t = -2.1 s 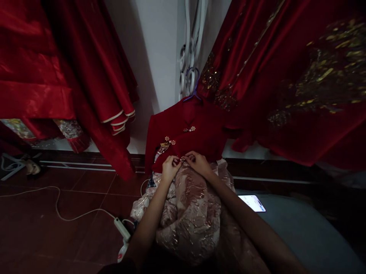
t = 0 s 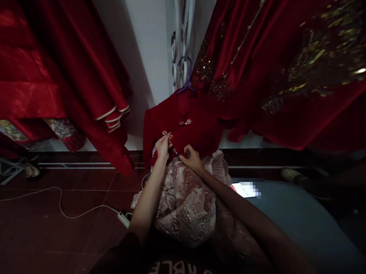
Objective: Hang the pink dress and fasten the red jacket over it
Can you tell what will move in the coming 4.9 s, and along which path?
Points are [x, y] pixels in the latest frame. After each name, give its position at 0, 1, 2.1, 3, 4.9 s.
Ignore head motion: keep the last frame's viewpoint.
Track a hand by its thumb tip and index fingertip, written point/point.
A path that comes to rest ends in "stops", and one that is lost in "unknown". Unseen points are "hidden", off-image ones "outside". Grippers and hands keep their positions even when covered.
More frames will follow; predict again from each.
red jacket with gold clasps: [183, 126] [183, 128] [184, 126] [187, 124] [152, 151]
pink brocade dress: [185, 199] [185, 199] [185, 199] [185, 199] [189, 183]
purple hanger: [188, 85] [188, 85] [188, 85] [188, 85] [190, 103]
left hand: [171, 134]/[172, 134] [186, 123]/[190, 122] [186, 119]/[188, 120] [161, 122]/[154, 106] [161, 145]/[157, 139]
right hand: [183, 156]/[187, 154] [183, 156]/[187, 155] [182, 153]/[189, 156] [175, 118]/[184, 111] [214, 104]/[216, 107]

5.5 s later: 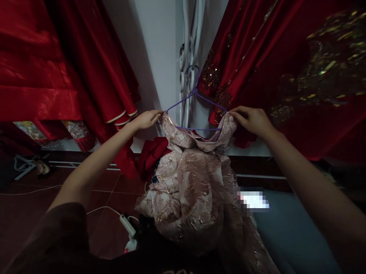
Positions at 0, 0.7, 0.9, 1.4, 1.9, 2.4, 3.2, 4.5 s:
purple hanger: [196, 111] [197, 108] [197, 108] [196, 111] [184, 112] [191, 114] [198, 111] [203, 109]
left hand: [158, 117]/[162, 111] [156, 128]/[152, 128] [166, 141]/[163, 141] [202, 145]/[199, 143] [192, 148]/[188, 147] [200, 149]/[197, 147] [209, 138]/[208, 138] [150, 138]/[151, 138]
right hand: [232, 115]/[229, 113] [245, 125]/[243, 125] [235, 137]/[232, 137] [245, 126]/[242, 125] [254, 127]/[251, 126] [245, 115]/[242, 114] [223, 106]/[221, 107] [227, 98]/[226, 102]

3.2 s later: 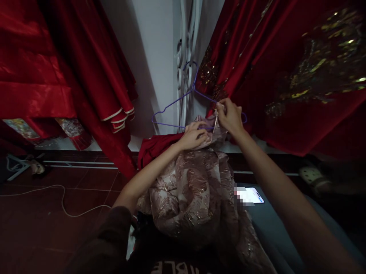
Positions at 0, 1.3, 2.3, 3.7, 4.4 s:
red jacket with gold clasps: [154, 149] [154, 149] [154, 149] [153, 152] [145, 140]
left hand: [206, 135]/[206, 136] [147, 135]/[149, 136] [146, 124]/[148, 124] [154, 128]/[156, 131] [151, 116]/[152, 119]
right hand: [220, 104]/[218, 104] [224, 95]/[223, 99] [224, 95]/[223, 99] [215, 103]/[215, 109] [214, 103]/[214, 110]

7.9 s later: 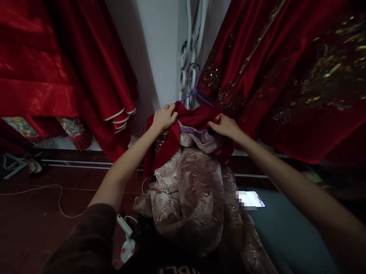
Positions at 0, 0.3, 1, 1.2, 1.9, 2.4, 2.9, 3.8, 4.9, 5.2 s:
red jacket with gold clasps: [180, 124] [188, 126] [189, 126] [189, 126] [190, 126] [190, 126] [189, 125] [189, 124] [189, 128] [189, 128]
left hand: [176, 112]/[175, 107] [177, 112]/[175, 107] [186, 138]/[187, 134] [183, 139]/[185, 135] [184, 138]/[186, 136] [189, 137]/[186, 137] [191, 138]/[191, 137] [185, 127]/[191, 129] [171, 142]/[170, 137] [172, 139]/[171, 137]
right hand: [209, 121]/[213, 122] [186, 120]/[193, 124] [189, 137]/[193, 133] [190, 140]/[194, 133] [191, 137]/[193, 134] [191, 135]/[193, 132] [191, 135]/[195, 129] [198, 136]/[198, 133] [175, 138]/[172, 135] [174, 138]/[171, 136]

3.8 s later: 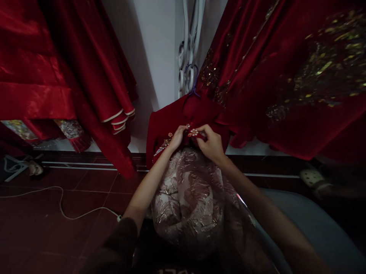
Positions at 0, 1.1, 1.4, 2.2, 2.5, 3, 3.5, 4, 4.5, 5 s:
left hand: [183, 128]/[189, 129] [170, 142]/[169, 138] [171, 140]/[169, 137] [170, 140]/[172, 137] [168, 140]/[166, 137] [167, 158]/[164, 152] [174, 155]/[174, 153] [178, 156]/[174, 152] [178, 157]/[174, 155] [178, 158]/[176, 155]
right hand: [196, 137]/[196, 133] [173, 138]/[170, 136] [173, 139]/[170, 137] [173, 137]/[172, 136] [177, 141]/[175, 139] [192, 154]/[192, 148] [197, 147]/[199, 146] [178, 152]/[179, 151] [180, 155]/[179, 152] [182, 156]/[180, 152]

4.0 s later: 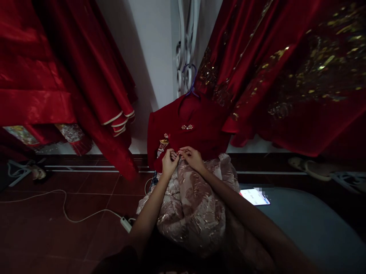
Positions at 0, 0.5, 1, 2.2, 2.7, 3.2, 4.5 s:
left hand: [179, 156]/[175, 152] [179, 157]/[175, 155] [179, 158]/[177, 155] [180, 160]/[180, 157] [175, 158]/[174, 154] [183, 160]/[182, 157] [171, 140]/[172, 140]
right hand: [179, 152]/[180, 151] [181, 155]/[180, 152] [183, 156]/[181, 152] [181, 158]/[180, 152] [193, 153]/[190, 152] [187, 156]/[184, 153] [186, 155]/[189, 159]

